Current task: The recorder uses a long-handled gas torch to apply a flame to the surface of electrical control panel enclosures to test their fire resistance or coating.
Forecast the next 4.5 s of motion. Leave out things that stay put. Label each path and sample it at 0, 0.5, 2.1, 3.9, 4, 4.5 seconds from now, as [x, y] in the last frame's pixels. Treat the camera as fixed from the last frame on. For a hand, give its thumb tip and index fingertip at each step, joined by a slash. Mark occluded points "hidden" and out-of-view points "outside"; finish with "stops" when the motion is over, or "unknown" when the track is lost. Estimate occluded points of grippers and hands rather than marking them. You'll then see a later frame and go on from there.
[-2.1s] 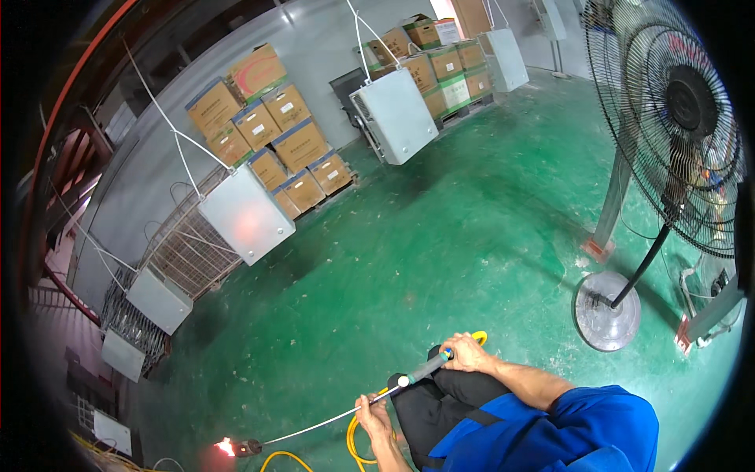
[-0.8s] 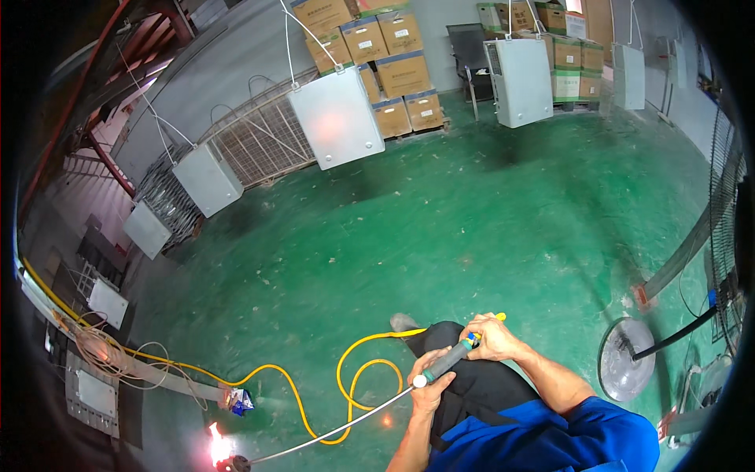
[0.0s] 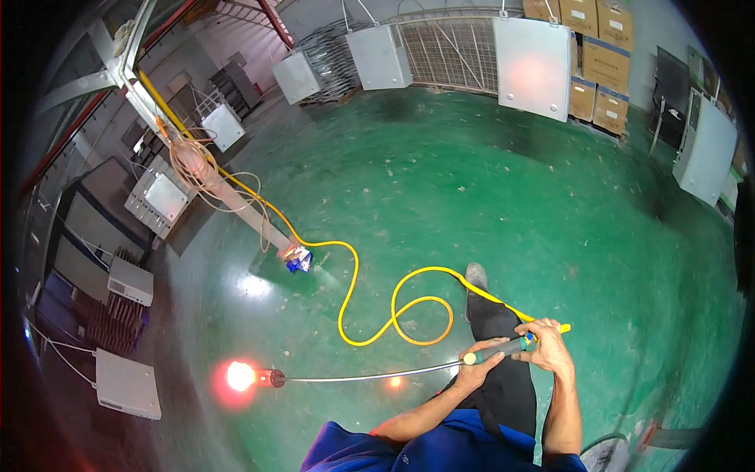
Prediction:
right hand: [513, 360]/[519, 333] [514, 333]/[521, 330] [521, 330]/[524, 326] unknown

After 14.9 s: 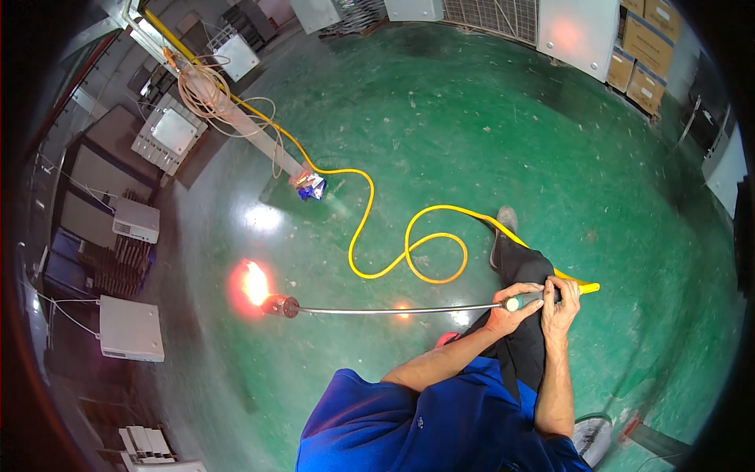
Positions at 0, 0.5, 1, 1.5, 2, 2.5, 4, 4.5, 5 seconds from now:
long-handled gas torch with yellow hose: [419, 310] [419, 310] [418, 309] [420, 308] [419, 310] [465, 305] [527, 291] stops
left hand: [538, 303]/[538, 291] [539, 304]/[537, 290] [538, 303]/[537, 290] [537, 303]/[537, 290] [532, 304]/[531, 291] [517, 298]/[517, 285] [535, 293]/[531, 291] stops

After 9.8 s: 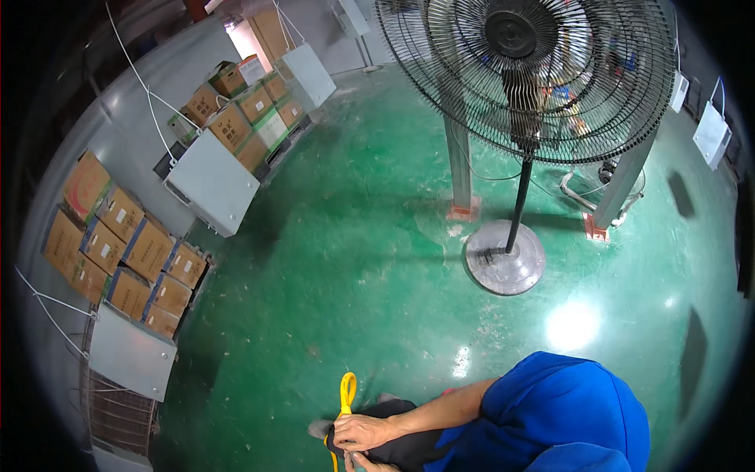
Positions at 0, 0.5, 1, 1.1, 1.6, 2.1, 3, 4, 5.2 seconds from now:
long-handled gas torch with yellow hose: [354, 461] [349, 456] [350, 449] [350, 449] hidden hidden [356, 458] [344, 415] [344, 445]
left hand: [353, 452]/[352, 453] [355, 448]/[353, 449] [352, 438]/[348, 437] [352, 437]/[347, 436] [348, 435]/[341, 434] [348, 440]/[341, 439] [359, 453]/[352, 452] [356, 442]/[351, 443] [351, 443]/[345, 442]

